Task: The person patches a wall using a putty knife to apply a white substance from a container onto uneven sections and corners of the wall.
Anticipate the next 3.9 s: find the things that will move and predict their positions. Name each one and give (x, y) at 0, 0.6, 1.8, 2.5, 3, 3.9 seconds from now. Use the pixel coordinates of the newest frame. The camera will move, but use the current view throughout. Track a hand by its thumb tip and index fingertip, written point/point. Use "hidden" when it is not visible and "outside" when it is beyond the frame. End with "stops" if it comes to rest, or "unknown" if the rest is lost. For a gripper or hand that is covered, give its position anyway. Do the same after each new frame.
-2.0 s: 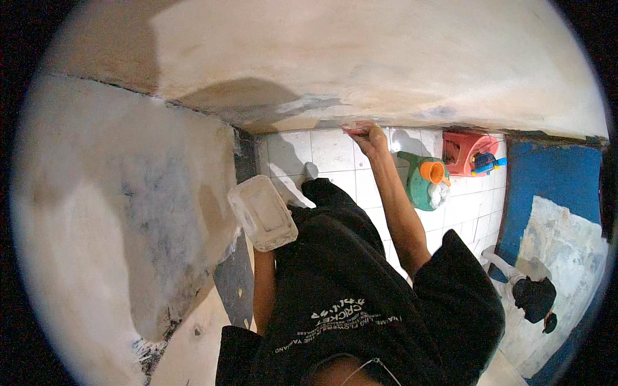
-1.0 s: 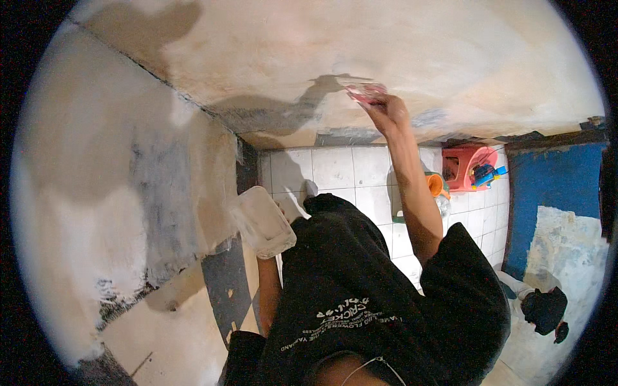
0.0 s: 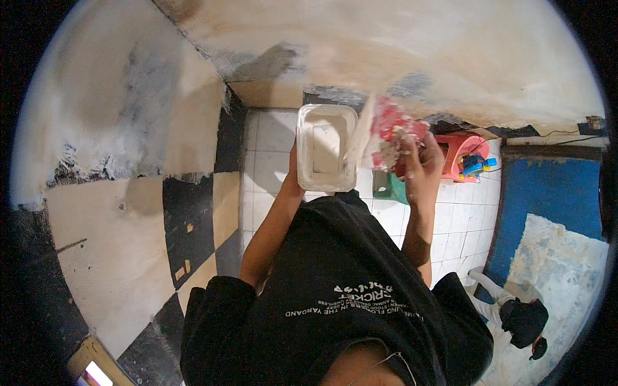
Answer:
clear plastic putty container: (326, 148) (388, 122) (408, 124) (405, 130) (402, 133) (399, 123)
red putty knife: (386, 133) (441, 117) (442, 111) (436, 119) (417, 127) (427, 130)
left hand: (305, 134)/(330, 128) (375, 114)/(389, 107) (387, 107)/(406, 102) (386, 111)/(407, 109) (386, 113)/(413, 115) (374, 107)/(401, 108)
right hand: (405, 137)/(403, 132) (446, 120)/(450, 107) (447, 113)/(452, 92) (435, 128)/(447, 105) (427, 138)/(438, 117) (430, 144)/(444, 133)

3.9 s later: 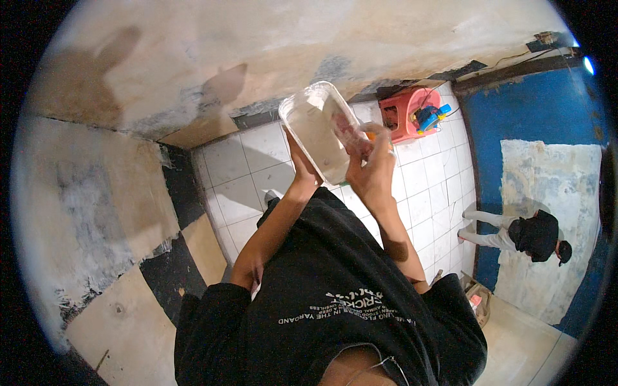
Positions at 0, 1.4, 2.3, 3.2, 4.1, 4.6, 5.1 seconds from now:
clear plastic putty container: (320, 132) (335, 139) (332, 142) (331, 149) (335, 150) (328, 149) (327, 147)
red putty knife: (349, 133) (366, 117) (337, 139) (350, 114) (342, 126) (336, 144) (336, 144)
left hand: (286, 127)/(318, 113) (301, 112)/(340, 105) (297, 116)/(336, 108) (301, 122)/(335, 113) (305, 124)/(335, 113) (298, 125)/(333, 116) (308, 152)/(321, 117)
right hand: (358, 146)/(369, 129) (383, 126)/(384, 112) (368, 132)/(358, 116) (365, 125)/(360, 110) (369, 124)/(363, 109) (366, 138)/(360, 125) (364, 145)/(352, 124)

